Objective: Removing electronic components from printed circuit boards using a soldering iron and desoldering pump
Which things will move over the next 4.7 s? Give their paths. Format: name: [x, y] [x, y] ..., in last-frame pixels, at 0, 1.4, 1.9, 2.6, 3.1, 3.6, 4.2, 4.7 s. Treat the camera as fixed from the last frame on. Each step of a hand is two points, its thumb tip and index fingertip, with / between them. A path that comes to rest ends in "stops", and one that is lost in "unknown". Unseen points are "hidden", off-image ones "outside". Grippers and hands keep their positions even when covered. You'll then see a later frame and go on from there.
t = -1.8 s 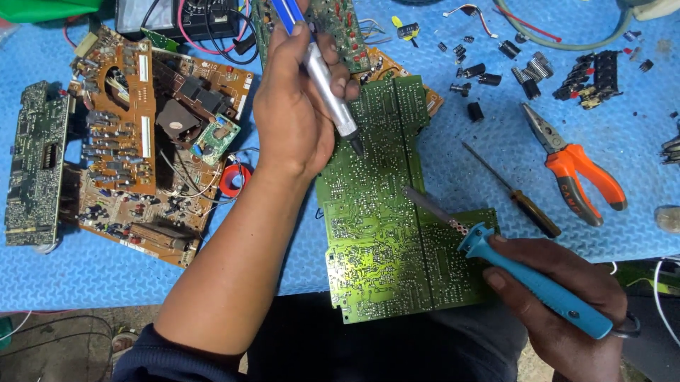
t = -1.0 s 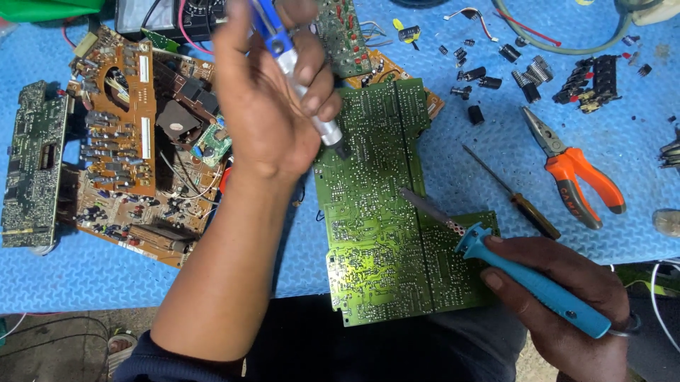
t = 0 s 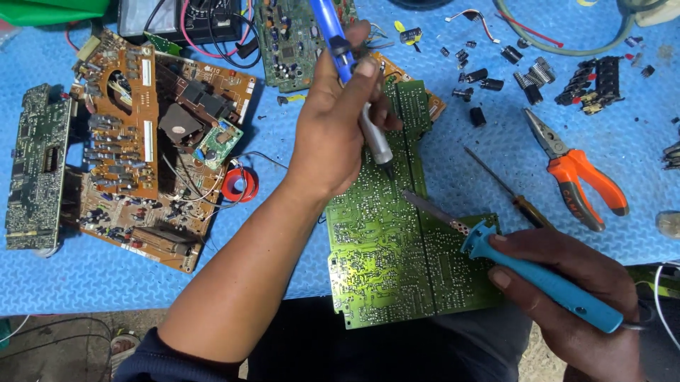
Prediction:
blue and silver desoldering pump: [355, 95] [315, 68] [304, 72] [307, 68] [303, 58] [306, 66] [283, 83] [368, 102]
left hand: [369, 66]/[365, 26] [302, 35]/[330, 13] [279, 21]/[326, 21] [293, 29]/[320, 15] [292, 21]/outside [302, 33]/[323, 2] [261, 39]/[290, 52] [382, 76]/[380, 34]
right hand: [498, 276]/[498, 243] [506, 276]/[514, 239] [501, 275]/[506, 240] [500, 275]/[502, 239] [503, 270]/[503, 238] stops

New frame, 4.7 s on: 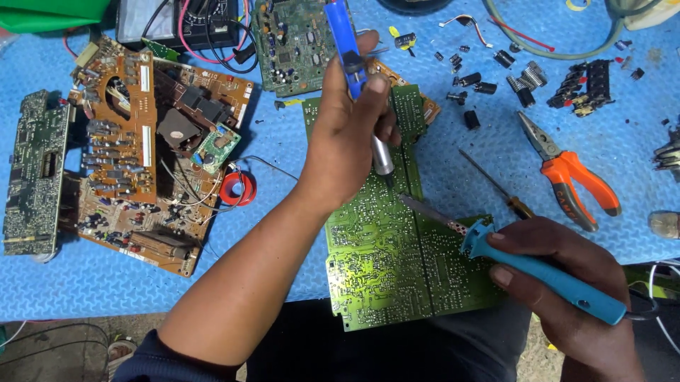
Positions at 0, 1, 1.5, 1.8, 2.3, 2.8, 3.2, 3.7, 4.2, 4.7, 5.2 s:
blue and silver desoldering pump: [363, 106] [381, 112] [300, 79] [299, 79] [301, 78] [303, 78] [306, 77] [307, 79] [315, 94] [309, 97] [362, 106]
left hand: [377, 81]/[375, 40] [403, 99]/[404, 64] [276, 30]/[315, 28] [278, 30]/[316, 27] [281, 29]/[319, 26] [283, 32]/[321, 28] [296, 40]/[323, 18] [296, 38]/[326, 22] [258, 30]/[327, 68] [292, 52]/[320, 50] [377, 81]/[376, 40]

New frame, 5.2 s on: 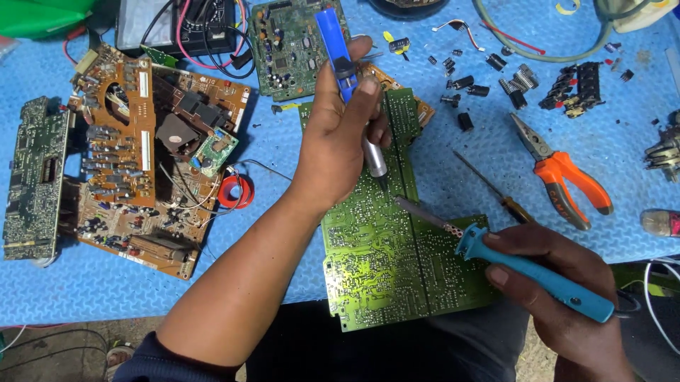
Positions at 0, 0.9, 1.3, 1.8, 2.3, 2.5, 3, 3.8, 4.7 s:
blue and silver desoldering pump: [356, 109] [376, 118] [402, 127] [312, 87] [309, 84] [306, 82] [297, 74] [290, 97] [368, 114]
left hand: [370, 84]/[369, 44] [397, 104]/[397, 59] [421, 126]/[431, 89] [304, 52]/[306, 18] [303, 49]/[306, 16] [301, 47]/[305, 16] [291, 43]/[298, 10] [267, 52]/[298, 49] [388, 96]/[382, 50]

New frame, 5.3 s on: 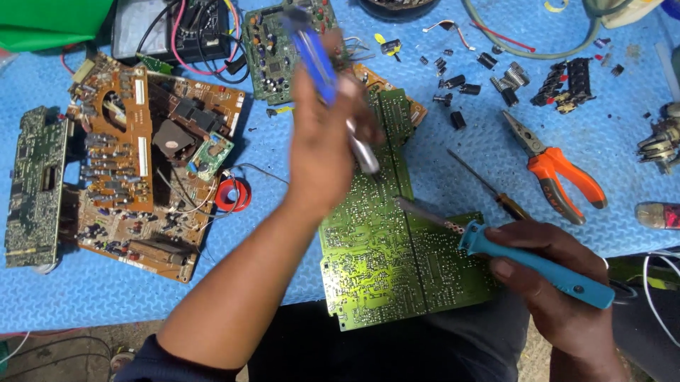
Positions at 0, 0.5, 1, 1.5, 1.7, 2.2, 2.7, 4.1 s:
blue and silver desoldering pump: [338, 108] [305, 92] [307, 93] [310, 94] [312, 97] [322, 98] [308, 118] [388, 129]
left hand: [354, 90]/[339, 43] [296, 58]/[297, 30] [302, 61]/[300, 29] [304, 62]/[304, 29] [307, 63]/[307, 31] [320, 66]/[317, 31] [275, 59]/[309, 102] [415, 133]/[414, 77]
right hand: [500, 265]/[499, 233] [501, 264]/[500, 233] [499, 264]/[496, 236] [498, 265]/[496, 235] [496, 267]/[494, 238] [488, 272]/[486, 248] stops

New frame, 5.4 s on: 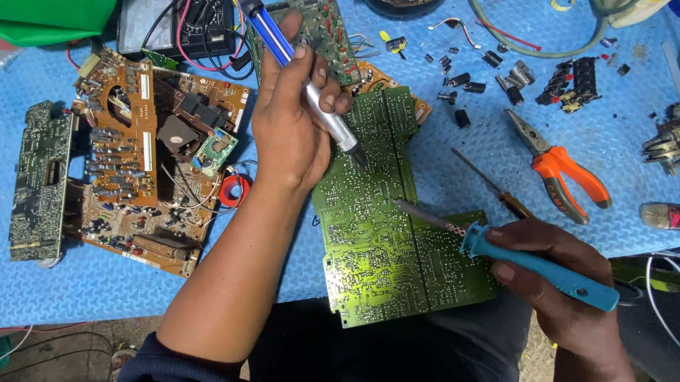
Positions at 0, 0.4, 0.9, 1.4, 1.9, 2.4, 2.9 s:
blue and silver desoldering pump: [308, 89] [295, 80] [258, 71] [250, 94] [272, 79] [286, 79] [306, 89]
left hand: [305, 52]/[298, 16] [291, 45]/[285, 6] [198, 19]/[267, 18] [222, 53]/[232, 51] [262, 45]/[262, 26] [281, 46]/[275, 23] [307, 57]/[294, 26]
right hand: [503, 265]/[501, 235] [500, 269]/[499, 240] [496, 273]/[496, 245] [499, 271]/[499, 246] [496, 272]/[495, 247] [495, 273]/[493, 247] [489, 278]/[484, 253]

